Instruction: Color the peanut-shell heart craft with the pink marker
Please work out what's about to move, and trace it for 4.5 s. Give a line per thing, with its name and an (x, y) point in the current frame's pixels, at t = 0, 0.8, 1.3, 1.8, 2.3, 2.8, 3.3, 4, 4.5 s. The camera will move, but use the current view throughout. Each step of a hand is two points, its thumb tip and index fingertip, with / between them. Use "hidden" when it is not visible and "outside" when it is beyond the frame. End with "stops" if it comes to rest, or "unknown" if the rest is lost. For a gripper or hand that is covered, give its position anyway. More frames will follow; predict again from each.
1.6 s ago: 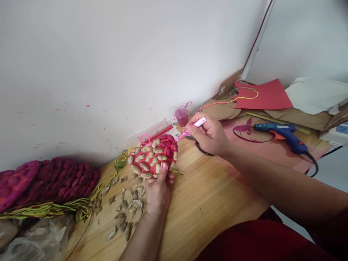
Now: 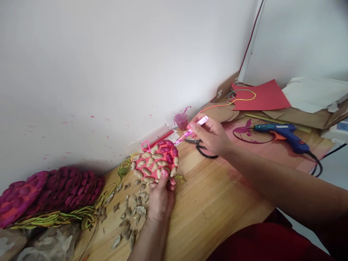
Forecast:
pink and white marker: (193, 130) (191, 131) (192, 131) (191, 132) (191, 133) (191, 132) (190, 133) (180, 156) (177, 163)
left hand: (168, 169)/(166, 173) (166, 168)/(164, 173) (165, 168)/(164, 175) (165, 169)/(164, 176) (165, 168)/(163, 174) (165, 167)/(164, 172) (166, 167)/(164, 169) (166, 165)/(164, 166) (168, 166)/(165, 170)
right hand: (189, 124)/(192, 128) (188, 127)/(193, 132) (188, 128)/(193, 132) (188, 129)/(191, 132) (187, 130)/(190, 133) (185, 130)/(190, 132) (186, 130)/(189, 131) (176, 158)/(176, 158) (173, 168)/(174, 167)

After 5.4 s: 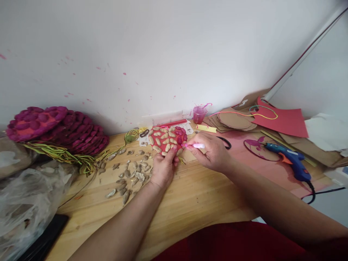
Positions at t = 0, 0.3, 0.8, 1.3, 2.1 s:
pink and white marker: (193, 146) (199, 139) (196, 141) (198, 137) (199, 137)
left hand: (180, 145)/(174, 154) (181, 147)/(177, 157) (187, 150)/(182, 149) (184, 149)/(183, 147) (183, 149)/(183, 144)
right hand: (188, 146)/(189, 149) (194, 139)/(196, 140) (190, 141)/(193, 144) (193, 138)/(197, 141) (193, 139)/(196, 140)

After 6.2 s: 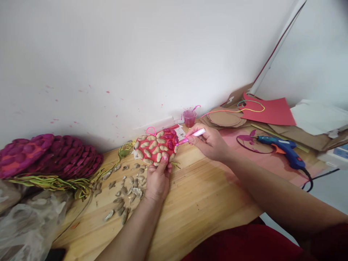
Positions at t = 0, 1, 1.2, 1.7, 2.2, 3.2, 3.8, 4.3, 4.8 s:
right hand: (188, 137)/(189, 139) (189, 138)/(191, 139) (187, 141)/(188, 142) (190, 133)/(191, 135) (190, 132)/(191, 134) (192, 130)/(192, 133) (192, 131)/(192, 134) (189, 135)/(190, 137) (190, 134)/(191, 136)

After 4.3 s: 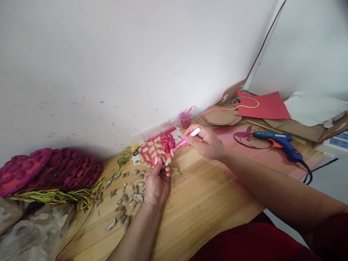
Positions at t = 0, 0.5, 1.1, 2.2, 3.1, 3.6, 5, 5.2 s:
left hand: (163, 156)/(161, 160) (164, 157)/(161, 160) (165, 156)/(162, 159) (167, 157)/(163, 160) (167, 157)/(163, 160) (169, 157)/(168, 165) stops
right hand: (184, 137)/(186, 139) (184, 136)/(186, 138) (181, 145)/(184, 145) (182, 145)/(184, 146) (182, 144)/(185, 144) (181, 145)/(183, 145) (182, 145)/(184, 145) (183, 142)/(185, 142)

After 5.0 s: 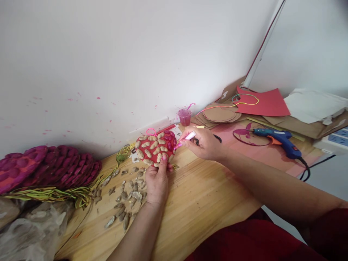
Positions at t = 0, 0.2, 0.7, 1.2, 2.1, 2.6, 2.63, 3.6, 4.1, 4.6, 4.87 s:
pink and white marker: (185, 140) (187, 136) (188, 134) (189, 132) (188, 136) (200, 106) (198, 104) (187, 108) (185, 136) (182, 142) (181, 145)
right hand: (181, 142)/(183, 142) (182, 139)/(184, 139) (180, 137)/(184, 137) (180, 135)/(187, 136) (180, 135)/(188, 138) (198, 98)/(196, 105) (195, 98)/(194, 104) (184, 105)/(188, 108) (178, 133)/(185, 132) (177, 142)/(181, 143) (175, 146)/(179, 146)

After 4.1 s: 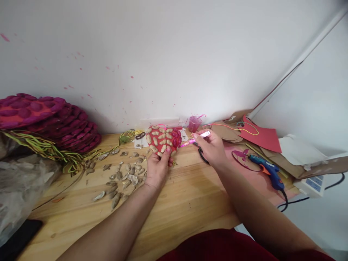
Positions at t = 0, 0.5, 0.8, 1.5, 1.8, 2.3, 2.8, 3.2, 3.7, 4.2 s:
pink and white marker: (197, 138) (192, 143) (191, 145) (192, 144) (192, 144) (190, 145) (192, 144) stops
right hand: (193, 133)/(196, 136) (188, 142)/(191, 143) (186, 144)/(189, 145) (190, 142)/(192, 143) (189, 142)/(191, 143) (186, 145)/(188, 146) (189, 143)/(191, 144) stops

